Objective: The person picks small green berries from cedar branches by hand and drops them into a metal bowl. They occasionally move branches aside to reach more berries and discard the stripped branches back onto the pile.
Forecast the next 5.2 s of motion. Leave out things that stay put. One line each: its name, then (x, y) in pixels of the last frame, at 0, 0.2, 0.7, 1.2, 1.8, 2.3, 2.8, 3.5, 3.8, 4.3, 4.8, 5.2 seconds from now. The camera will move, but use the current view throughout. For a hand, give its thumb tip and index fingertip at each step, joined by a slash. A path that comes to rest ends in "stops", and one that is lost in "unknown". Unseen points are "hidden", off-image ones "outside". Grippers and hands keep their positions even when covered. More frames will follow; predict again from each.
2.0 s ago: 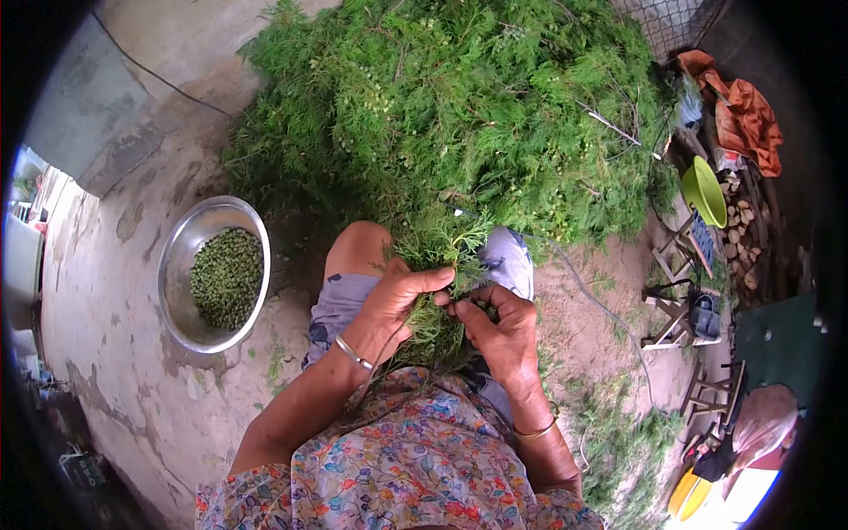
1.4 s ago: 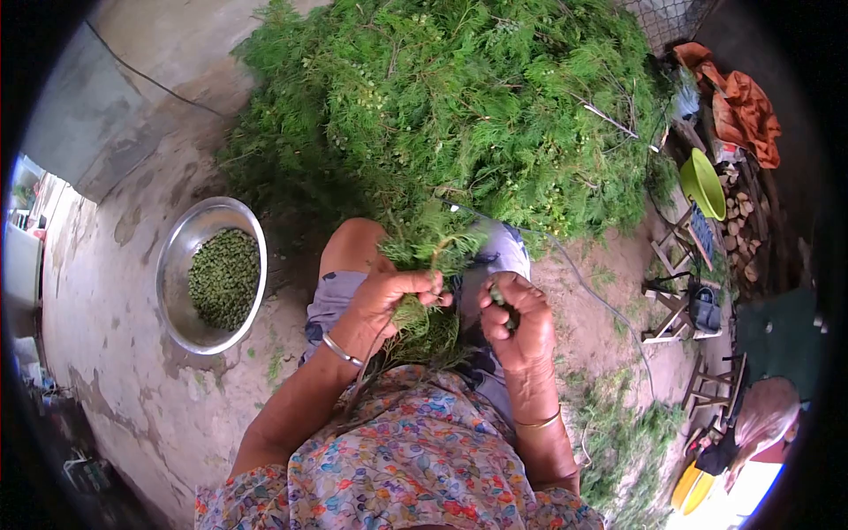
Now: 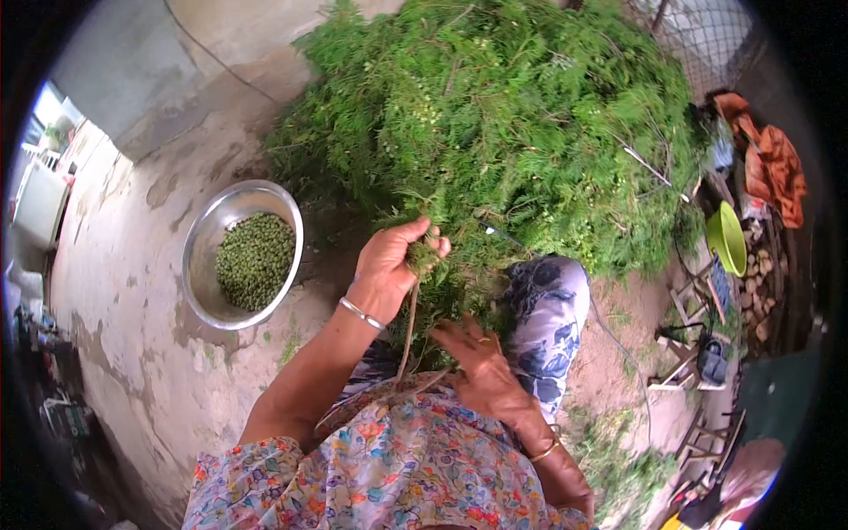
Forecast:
large forked cedar branch: (437, 298) (450, 295) (494, 310) (525, 277) (512, 321) (526, 319) (524, 266) (534, 266) (537, 264) (530, 253) (713, 284) (702, 287)
left hand: (425, 218)/(424, 225) (424, 201)/(428, 208) (434, 223)/(442, 224) (425, 245)/(432, 240) (426, 377)/(396, 346) (430, 378)/(395, 351) (416, 351)/(420, 337) (400, 311)/(399, 307) (394, 271)/(393, 260) (400, 205)/(384, 165) (407, 278)/(407, 267) (411, 283)/(416, 271)
right hand: (457, 368)/(445, 330) (438, 373)/(417, 345) (570, 263)/(551, 247) (675, 276)/(654, 244) (643, 324)/(626, 304) (618, 368)/(662, 335) (617, 352)/(632, 337) (602, 349)/(625, 346) (599, 351)/(619, 349) (598, 358)/(614, 356) (640, 369)/(624, 381) (619, 360)/(607, 374)

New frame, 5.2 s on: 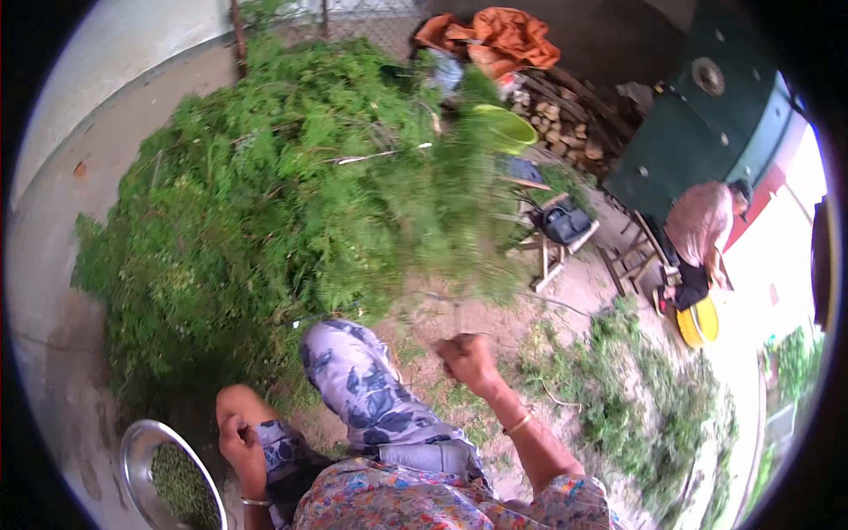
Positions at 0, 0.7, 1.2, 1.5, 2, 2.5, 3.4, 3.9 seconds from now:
large forked cedar branch: (457, 219) (670, 308) hidden hidden hidden hidden hidden hidden
small bunch of cedar sprigs: hidden hidden hidden hidden (311, 381) (311, 381) (336, 383) (295, 324)
left hand: (250, 431)/(244, 422) (244, 427)/(236, 417) (240, 428)/(234, 418) (228, 382)/(218, 377) (228, 358)/(226, 360) (270, 409)/(261, 399) (373, 402)/(366, 395) (290, 326)/(291, 326)
right hand: (439, 343)/(443, 359) (686, 344)/(677, 349) (533, 380)/(530, 382) (493, 303)/(485, 305) (277, 253)/(276, 261) (266, 250)/(268, 262) (296, 240)/(308, 256) (300, 252)/(298, 256)

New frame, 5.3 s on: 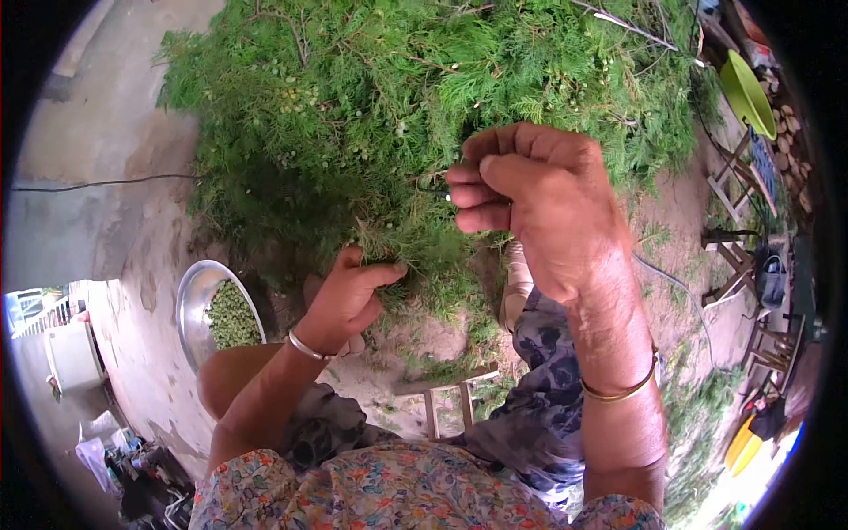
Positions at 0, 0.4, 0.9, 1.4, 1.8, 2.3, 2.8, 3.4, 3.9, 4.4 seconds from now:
small bunch of cedar sprigs: (408, 252) (369, 217) (353, 247) (337, 259) (305, 249) (322, 221) (304, 230) (270, 215) hidden hidden
handful of green berries: hidden hidden hidden hidden (402, 227) hidden hidden (352, 246) hidden hidden
left hand: (401, 263)/(407, 237) (350, 189)/(398, 187) (353, 206)/(387, 203) (367, 228)/(385, 220) (347, 227)/(361, 224) (332, 198)/(356, 190) (344, 214)/(359, 201) (263, 173)/(283, 170) (308, 244)/(312, 228) (394, 288)/(388, 288)
right hand: (480, 157)/(466, 160) (422, 205)/(424, 209) (415, 229)/(428, 218) (388, 252)/(396, 243) (387, 212)/(382, 222) (374, 237)/(382, 229) (369, 260)/(378, 264) (372, 205)/(337, 218) (63, 363)/(76, 312) (397, 213)/(402, 216)

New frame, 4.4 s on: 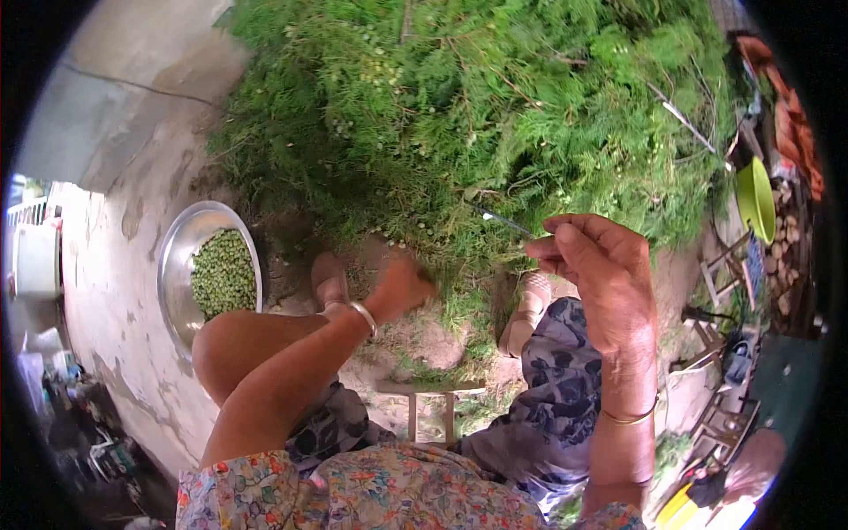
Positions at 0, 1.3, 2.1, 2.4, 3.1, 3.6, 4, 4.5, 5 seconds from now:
small cedar sprig: hidden hidden (475, 221) (512, 203) (516, 358) hidden hidden hidden hidden
left hand: (435, 287)/(426, 285) (435, 249)/(435, 229) (452, 200)/(458, 189) (498, 223)/(507, 195) (496, 355)/(500, 337) (436, 278)/(435, 275) (438, 277)/(437, 274) (435, 251)/(431, 250) (448, 277)/(447, 275)
right hand: (563, 226)/(549, 228) (590, 220)/(575, 235) (547, 223)/(538, 223) (514, 227)/(506, 213) (602, 187)/(586, 198) (633, 219)/(612, 228) (627, 209)/(601, 230) (622, 207)/(594, 234) (631, 214)/(596, 241)

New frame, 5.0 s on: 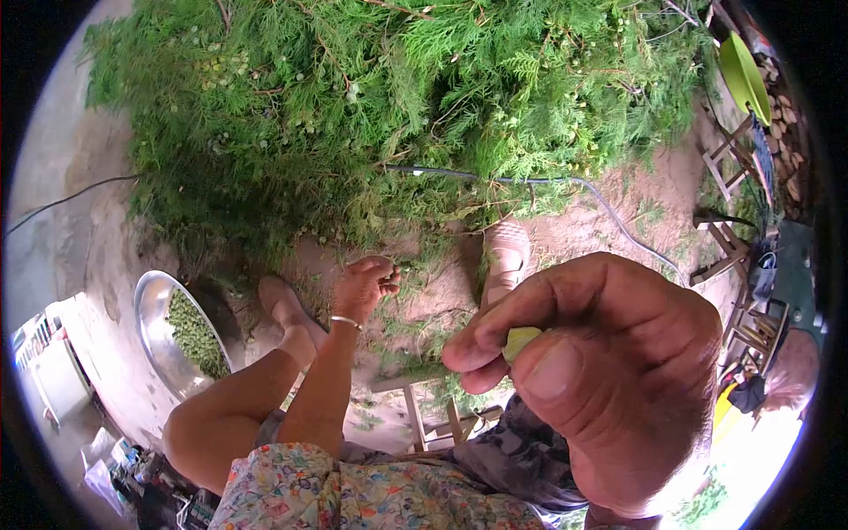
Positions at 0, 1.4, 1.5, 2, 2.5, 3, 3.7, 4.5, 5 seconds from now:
pale green berry: (521, 343) (490, 343) (487, 351) (453, 333) (449, 353) (427, 339) (437, 348) hidden hidden
left hand: (390, 266)/(388, 263) (380, 262)/(379, 263) (370, 266)/(369, 265) (339, 235)/(339, 236) (324, 259)/(323, 264) (326, 228)/(320, 230) (319, 255)/(317, 252) (312, 221)/(316, 224) (387, 174)/(402, 184)
right hand: (578, 362)/(502, 328) (512, 378)/(484, 322) (517, 367)/(485, 326) (441, 353)/(461, 321) (417, 365)/(459, 332) (393, 341)/(438, 327) (440, 376)/(427, 334) (390, 293)/(414, 276) (553, 335)/(553, 324)

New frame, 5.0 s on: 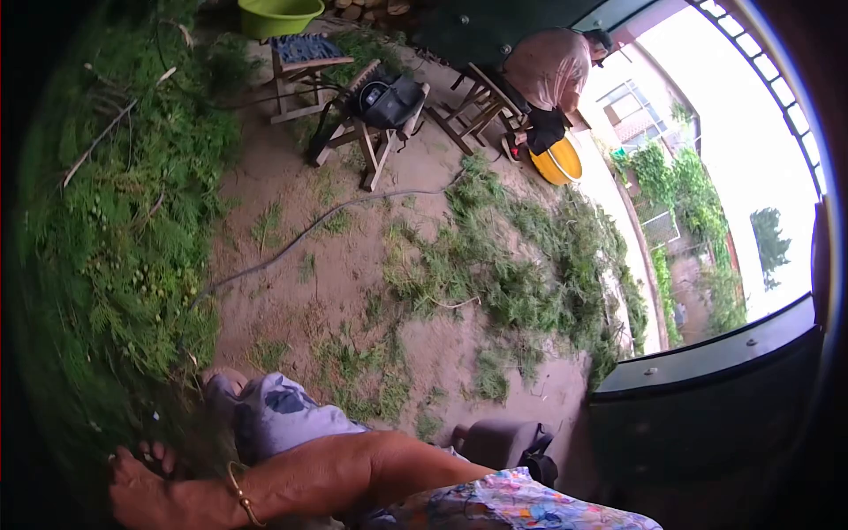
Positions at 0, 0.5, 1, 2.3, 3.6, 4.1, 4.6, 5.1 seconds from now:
left hand: (125, 458)/(132, 454) (142, 453)/(143, 462) unknown
right hand: (116, 494)/(115, 492) (126, 503)/(125, 498) (134, 494)/(136, 491) (199, 525)/(184, 515) unknown

